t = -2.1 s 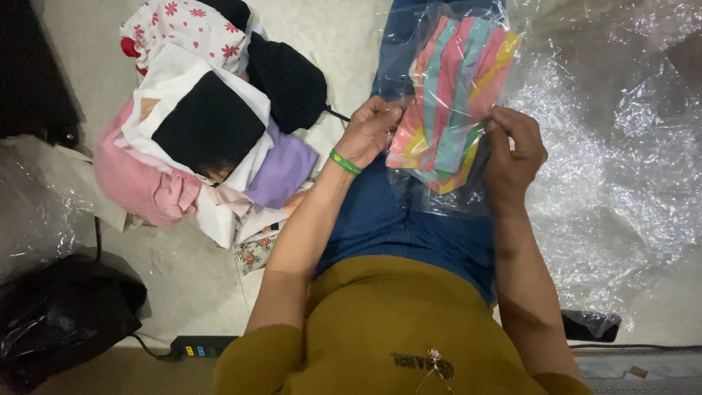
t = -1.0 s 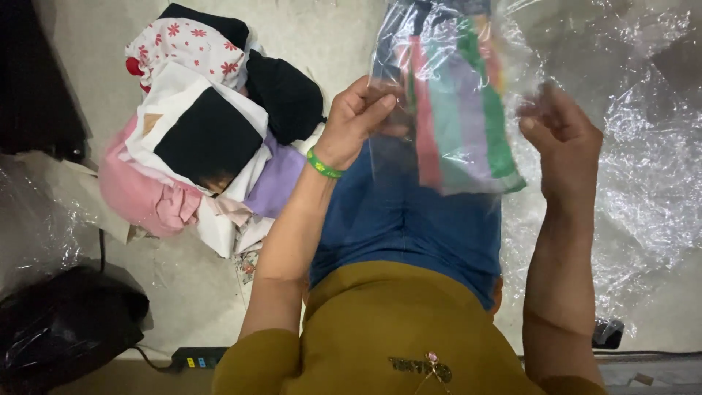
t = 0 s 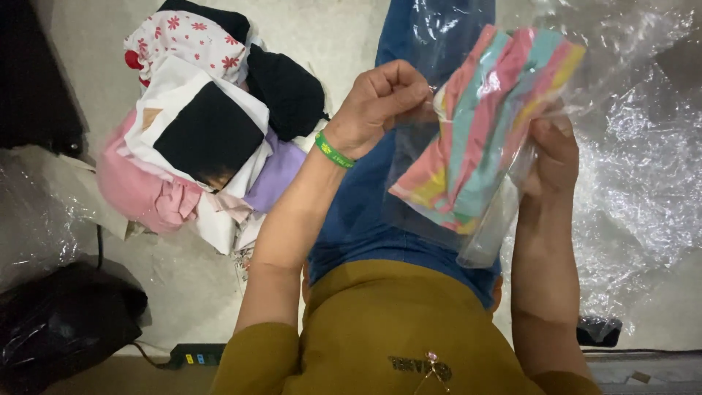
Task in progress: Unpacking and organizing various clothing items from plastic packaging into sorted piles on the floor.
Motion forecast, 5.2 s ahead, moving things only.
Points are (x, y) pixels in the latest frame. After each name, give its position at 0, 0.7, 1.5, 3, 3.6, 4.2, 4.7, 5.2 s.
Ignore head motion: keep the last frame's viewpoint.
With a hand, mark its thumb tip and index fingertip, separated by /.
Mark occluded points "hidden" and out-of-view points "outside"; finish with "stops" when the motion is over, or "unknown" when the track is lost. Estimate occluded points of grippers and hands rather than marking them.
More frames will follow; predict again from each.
pastel striped garment: (488, 126) (458, 110) (482, 157) (564, 18) (514, 33) (469, 46) (461, 76) (416, 75)
clear plastic bag: (483, 132) (446, 115) (471, 157) (507, 20) (459, 49) (452, 57) (450, 82) (411, 75)
left hand: (419, 92)/(422, 91) (429, 85)/(406, 87) (459, 25)/outside outside (492, 88)/(424, 24) (330, 21)/outside (326, 91)/(344, 66) (403, 129)/(421, 106)
right hand: (536, 128)/(532, 90) (470, 103)/(471, 91) (529, 71)/(480, 64) (577, 57)/(596, 55) (496, 47)/(486, 32) (606, 37)/(601, 12) (574, 104)/(571, 88) (436, 15)/outside

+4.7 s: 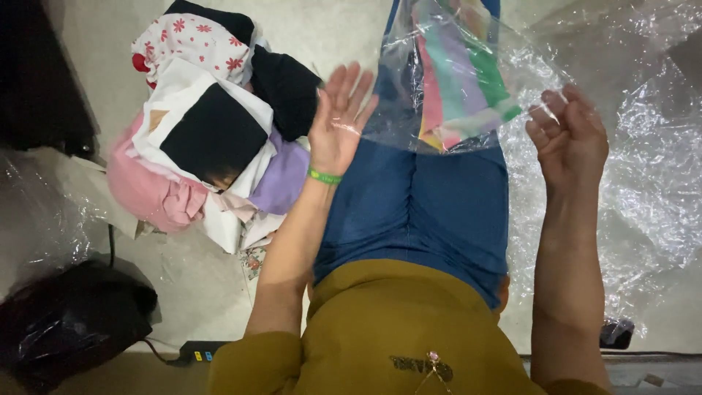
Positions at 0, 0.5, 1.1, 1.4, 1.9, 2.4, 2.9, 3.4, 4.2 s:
pastel striped garment: (461, 77) (416, 75) (448, 75) (465, 98) (482, 84) (466, 113) (466, 115) (469, 120) (379, 106)
clear plastic bag: (450, 82) (410, 75) (444, 64) (449, 80) (450, 89) (433, 104) (436, 109) (438, 109) (431, 113)
left hand: (323, 93)/(341, 67) (401, 131)/(419, 107) (423, 58)/(391, 4) (453, 62)/(453, 37) (302, 47)/(331, 25) (344, 76)/(328, 57) (351, 84)/(356, 90) (390, 134)/(423, 122) (359, 101)/(360, 89)
right hand: (576, 104)/(573, 87) (435, 14)/outside (474, 57)/(474, 35) (492, 33)/outside (640, 25)/(604, 16) (556, 84)/(555, 70) (546, 100)/(552, 78) (606, 77)/(583, 89) (591, 125)/(607, 104)

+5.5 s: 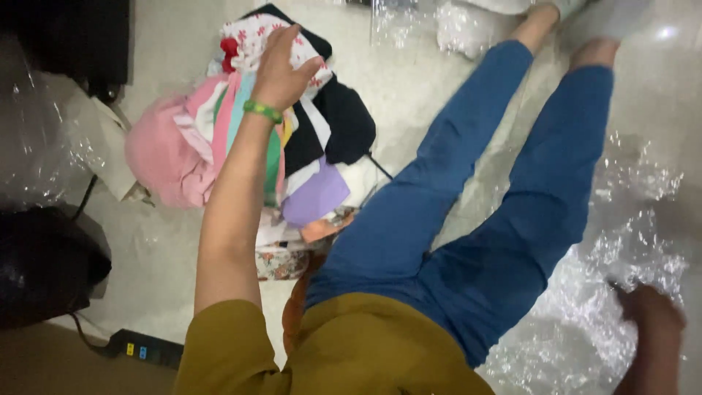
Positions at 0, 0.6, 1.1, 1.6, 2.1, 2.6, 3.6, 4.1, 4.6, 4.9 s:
folded cream-peach garment: hidden outside outside outside (435, 79) (488, 76) (505, 145) (541, 196) (618, 236) (595, 229)
clear plastic bag: hidden outside outside outside (440, 98) (485, 95) (507, 169) (541, 200) (584, 240) (567, 230)
folded off-white garment: hidden hidden hidden hidden (537, 96) (539, 130) hidden hidden (553, 105) (553, 105)
clear plastic bag: hidden hidden hidden hidden (537, 96) (541, 131) hidden hidden (553, 105) (553, 105)
bagged pink garment: hidden outside outside outside (499, 115) (508, 140) (506, 110) stops
bagged mustard garment: hidden hidden hidden hidden (601, 66) (626, 87) hidden hidden hidden hidden
left hand: (315, 64)/(296, 30) outside outside outside (427, 151)/(426, 147) (467, 91)/(452, 93) (454, 146)/(458, 77) (492, 192)/(491, 179) (484, 108)/(489, 45) (477, 120)/(484, 121)
right hand: (603, 281)/(631, 281) outside unknown

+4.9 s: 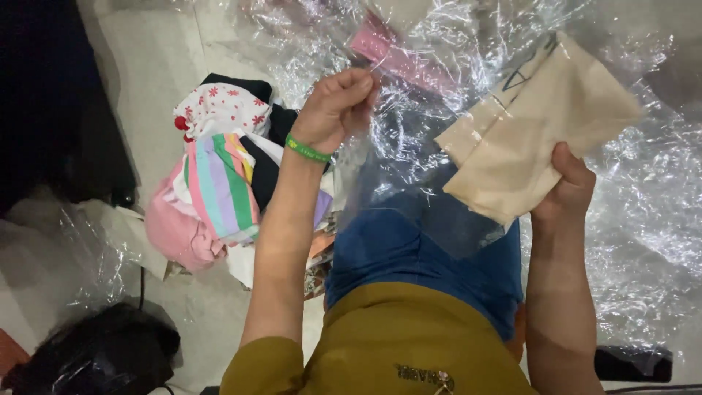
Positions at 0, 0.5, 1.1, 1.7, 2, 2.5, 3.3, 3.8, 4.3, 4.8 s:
folded cream-peach garment: (532, 129) (488, 143) (525, 121) (529, 128) (533, 113) (538, 113) (480, 152) (405, 129) (389, 144) (226, 175)
clear plastic bag: (488, 148) (457, 136) (450, 126) (469, 137) (477, 135) (485, 134) (420, 191) (435, 147) (449, 149) (436, 159)
left hand: (367, 83)/(375, 81) (400, 89)/(369, 50) (289, 17)/(290, 17) (357, 65)/(358, 77) (338, 78)/(351, 53) (352, 129)/(328, 84) (422, 191)/(433, 133) (394, 142)/(389, 126) (384, 132)/(386, 128) (215, 168)/(220, 154)
right hand: (561, 151)/(548, 127) (516, 165)/(517, 135) (565, 113)/(558, 98) (565, 130)/(563, 110) (571, 113)/(577, 88) (580, 113)/(585, 84) (524, 136)/(517, 116) (571, 116)/(590, 96) (549, 154)/(559, 129) (538, 175)/(546, 142)

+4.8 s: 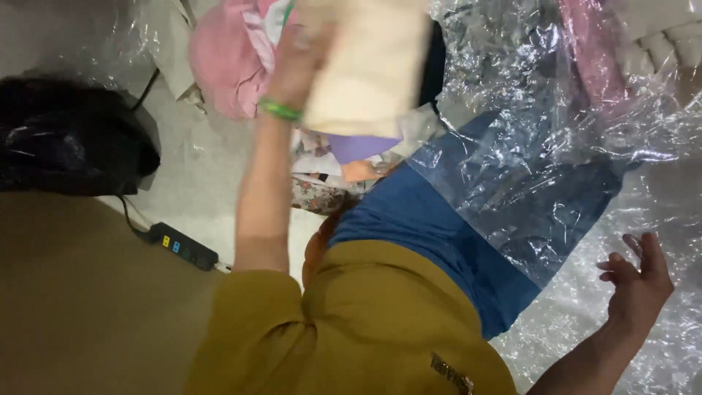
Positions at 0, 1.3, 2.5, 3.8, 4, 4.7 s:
folded cream-peach garment: (367, 64) (385, 35) stops
folded off-white garment: (664, 57) (664, 57) (627, 76) (619, 171) (621, 150) (615, 150)
clear plastic bag: (664, 57) (664, 57) (624, 86) (587, 173) (598, 157) (598, 162)
left hand: (332, 45)/(342, 33) (448, 57)/(459, 14) (585, 68)/(591, 58) (577, 118)/(580, 121) (541, 113)/(544, 116) (571, 65)/(575, 69)
right hand: (617, 259)/(649, 235) (615, 219)/(648, 217) outside (685, 199)/(664, 186) outside/(673, 157) (635, 179)/(674, 163)

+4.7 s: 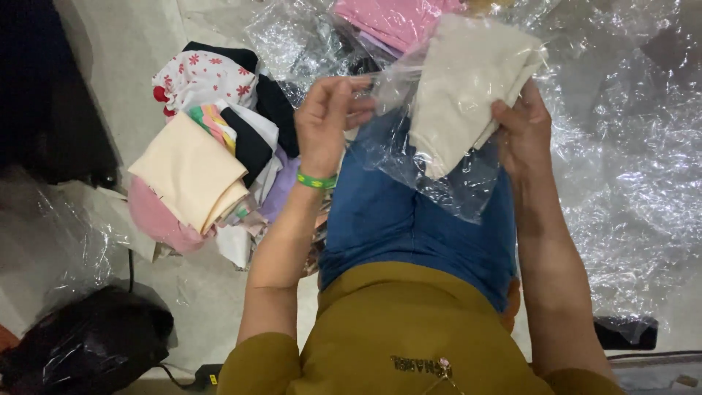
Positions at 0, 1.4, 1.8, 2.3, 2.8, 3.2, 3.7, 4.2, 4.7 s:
folded off-white garment: (472, 88) (471, 70) (474, 79) (452, 121) (418, 143) (409, 142) (401, 130) (402, 133) (400, 119)
clear plastic bag: (452, 115) (436, 102) (430, 104) (416, 136) (405, 153) (410, 152) (427, 140) (433, 147) (430, 154)
left hand: (344, 84)/(353, 82) (344, 53)/(339, 60) (305, 120)/(311, 94) (340, 158)/(357, 116) (373, 138)/(377, 128) (374, 131)/(377, 115) (386, 137)/(358, 101) (382, 143)/(366, 109) (376, 134)/(355, 107)
right hand: (493, 105)/(517, 70) (501, 79)/(503, 67) (507, 107)/(519, 57) (503, 115)/(504, 67) (461, 143)/(460, 103) (539, 75)/(521, 78) (541, 109)/(533, 116) (589, 46)/(590, 50) (562, 134)/(563, 117)

